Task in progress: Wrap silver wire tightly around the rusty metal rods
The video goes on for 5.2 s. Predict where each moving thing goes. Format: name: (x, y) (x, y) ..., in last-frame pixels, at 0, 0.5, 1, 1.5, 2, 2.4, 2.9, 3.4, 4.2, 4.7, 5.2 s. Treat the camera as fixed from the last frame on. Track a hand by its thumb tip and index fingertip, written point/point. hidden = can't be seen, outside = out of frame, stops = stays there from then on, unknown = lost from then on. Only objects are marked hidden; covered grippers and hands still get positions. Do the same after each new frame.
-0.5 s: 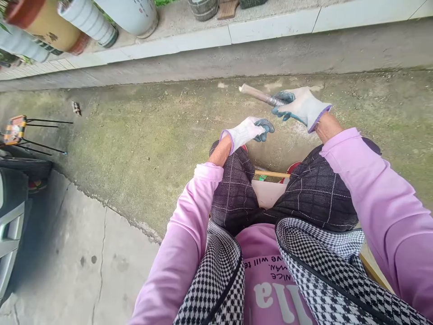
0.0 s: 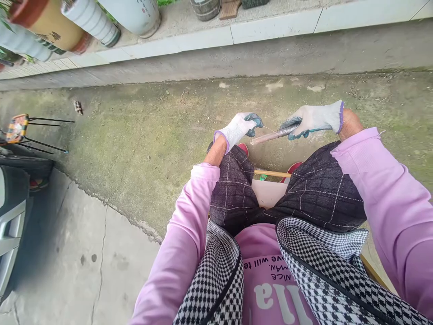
rusty rod wound with wire: (280, 134) (276, 143) (286, 83) (280, 134) (282, 91) (280, 133) (277, 120) (282, 109) (274, 99) (281, 136) (273, 95)
thin silver wire: (270, 128) (268, 131) (272, 98) (269, 130) (275, 108) (271, 130) (272, 124) (272, 119) (271, 113) (270, 131) (271, 110)
left hand: (259, 125)/(260, 125) (258, 121)/(258, 118) (262, 120)/(267, 116) (258, 127)/(260, 127) (268, 133)/(272, 135) (259, 128)/(262, 128) (265, 127)/(267, 128) (262, 133)/(266, 134) (267, 132)/(272, 134) (259, 130)/(262, 130) (268, 131)/(273, 132)
right hand: (286, 140)/(281, 136) (278, 152)/(275, 146) (279, 104)/(284, 93) (285, 139)/(282, 136) (279, 109)/(277, 102) (287, 139)/(283, 137) (278, 131)/(276, 125) (289, 115)/(289, 114) (275, 114)/(274, 109) (283, 141)/(283, 138) (270, 113)/(272, 106)

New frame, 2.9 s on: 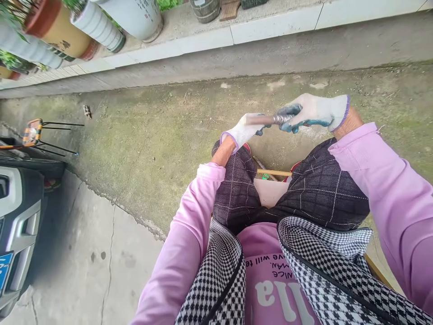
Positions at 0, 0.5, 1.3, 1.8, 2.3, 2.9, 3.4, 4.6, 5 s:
rusty rod wound with wire: (277, 119) (283, 107) (274, 98) (282, 134) (273, 94) (283, 125) (276, 134) (272, 113) (278, 115)
thin silver wire: (272, 123) (272, 118) (272, 112) (271, 130) (271, 109) (272, 127) (271, 131) (271, 119) (272, 120)
right hand: (278, 130)/(276, 124) (290, 114)/(290, 112) (275, 113)/(274, 108) (284, 140)/(285, 137) (271, 112)/(272, 105) (289, 131)/(293, 129) (273, 142)/(276, 135) (271, 126)/(271, 120) (288, 119)/(286, 118)

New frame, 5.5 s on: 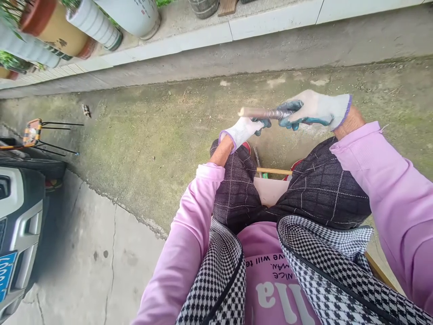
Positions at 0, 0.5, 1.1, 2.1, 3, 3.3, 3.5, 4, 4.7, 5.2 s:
rusty rod wound with wire: (274, 114) (276, 116) (272, 104) (276, 128) (279, 128) (279, 128) (277, 126) (273, 120) (279, 99) (283, 83)
thin silver wire: (271, 118) (271, 120) (270, 113) (270, 125) (272, 129) (272, 126) (273, 128) (269, 123) (271, 129) (277, 102)
left hand: (265, 125)/(267, 126) (263, 131)/(268, 131) (269, 126)/(271, 128) (264, 126)/(265, 125) (261, 129)/(265, 130) (262, 126)/(266, 125) (263, 127)/(266, 127) (270, 124)/(269, 127) (262, 127)/(264, 126) (275, 129)/(278, 131)
right hand: (278, 127)/(276, 121) (283, 123)/(283, 121) (272, 121)/(274, 113) (278, 137)/(278, 131) unknown

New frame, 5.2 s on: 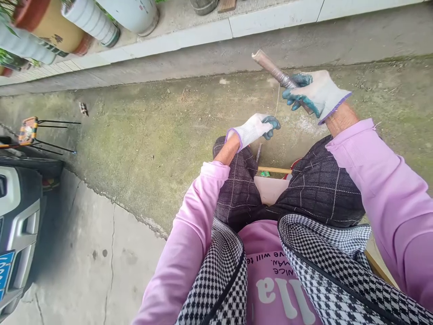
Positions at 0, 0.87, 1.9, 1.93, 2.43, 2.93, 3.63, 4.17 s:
rusty rod wound with wire: (284, 80) (275, 112) (276, 120) (276, 114) (280, 105) (278, 129) (277, 107) (285, 125)
thin silver wire: (277, 100) (272, 116) (271, 120) (271, 116) (274, 114) (270, 124) (271, 113) (272, 123)
left hand: (276, 127)/(278, 130) (265, 123)/(267, 124) (260, 121)/(264, 122) (260, 121)/(265, 122) (263, 128)/(268, 129) (260, 121)/(263, 122) (270, 120)/(270, 122) (259, 122)/(261, 124)
right hand: (282, 98)/(280, 91) (280, 124)/(275, 122) (278, 130)/(279, 126) (278, 127)/(278, 122) (289, 111)/(289, 110) (275, 132)/(282, 132) (277, 123)/(282, 116) (288, 129)/(293, 127)

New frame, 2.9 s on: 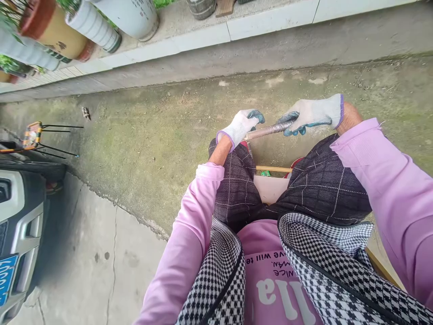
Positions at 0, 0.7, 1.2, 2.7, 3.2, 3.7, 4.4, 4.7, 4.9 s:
rusty rod wound with wire: (276, 128) (274, 107) (283, 125) (276, 106) (275, 117) (276, 102) (274, 115) (280, 124) (277, 101)
thin silver wire: (269, 124) (269, 113) (271, 123) hidden (269, 118) (269, 108) (268, 117) (270, 121) (270, 109)
left hand: (258, 121)/(261, 122) (268, 119)/(268, 122) (257, 122)/(259, 124) unknown
right hand: (273, 132)/(280, 132) (275, 123)/(280, 115) (286, 129)/(292, 127) (276, 120)/(277, 115) (284, 121)/(287, 121) (276, 115)/(279, 115) (277, 120)/(283, 121) (285, 130)/(283, 127) (280, 115)/(278, 110)

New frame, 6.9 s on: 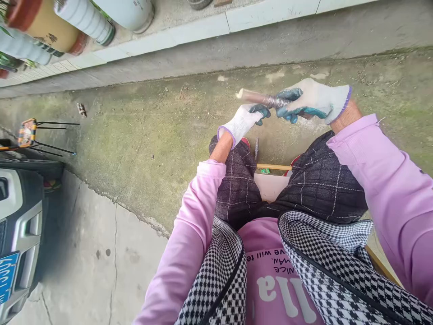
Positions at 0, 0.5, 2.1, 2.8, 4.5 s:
rusty rod wound with wire: (273, 101) (273, 110) (278, 120) (274, 112) (279, 120)
thin silver wire: (269, 107) (269, 112) (272, 117) (268, 114) (273, 118)
left hand: (268, 114)/(268, 114) (261, 120)/(264, 119) (264, 118)/(266, 117) (260, 119)/(263, 115) (265, 122)/(268, 123)
right hand: (271, 120)/(275, 112) (283, 117)/(283, 116) (279, 129)/(279, 123) (282, 119)/(285, 116) (281, 131)/(281, 129)

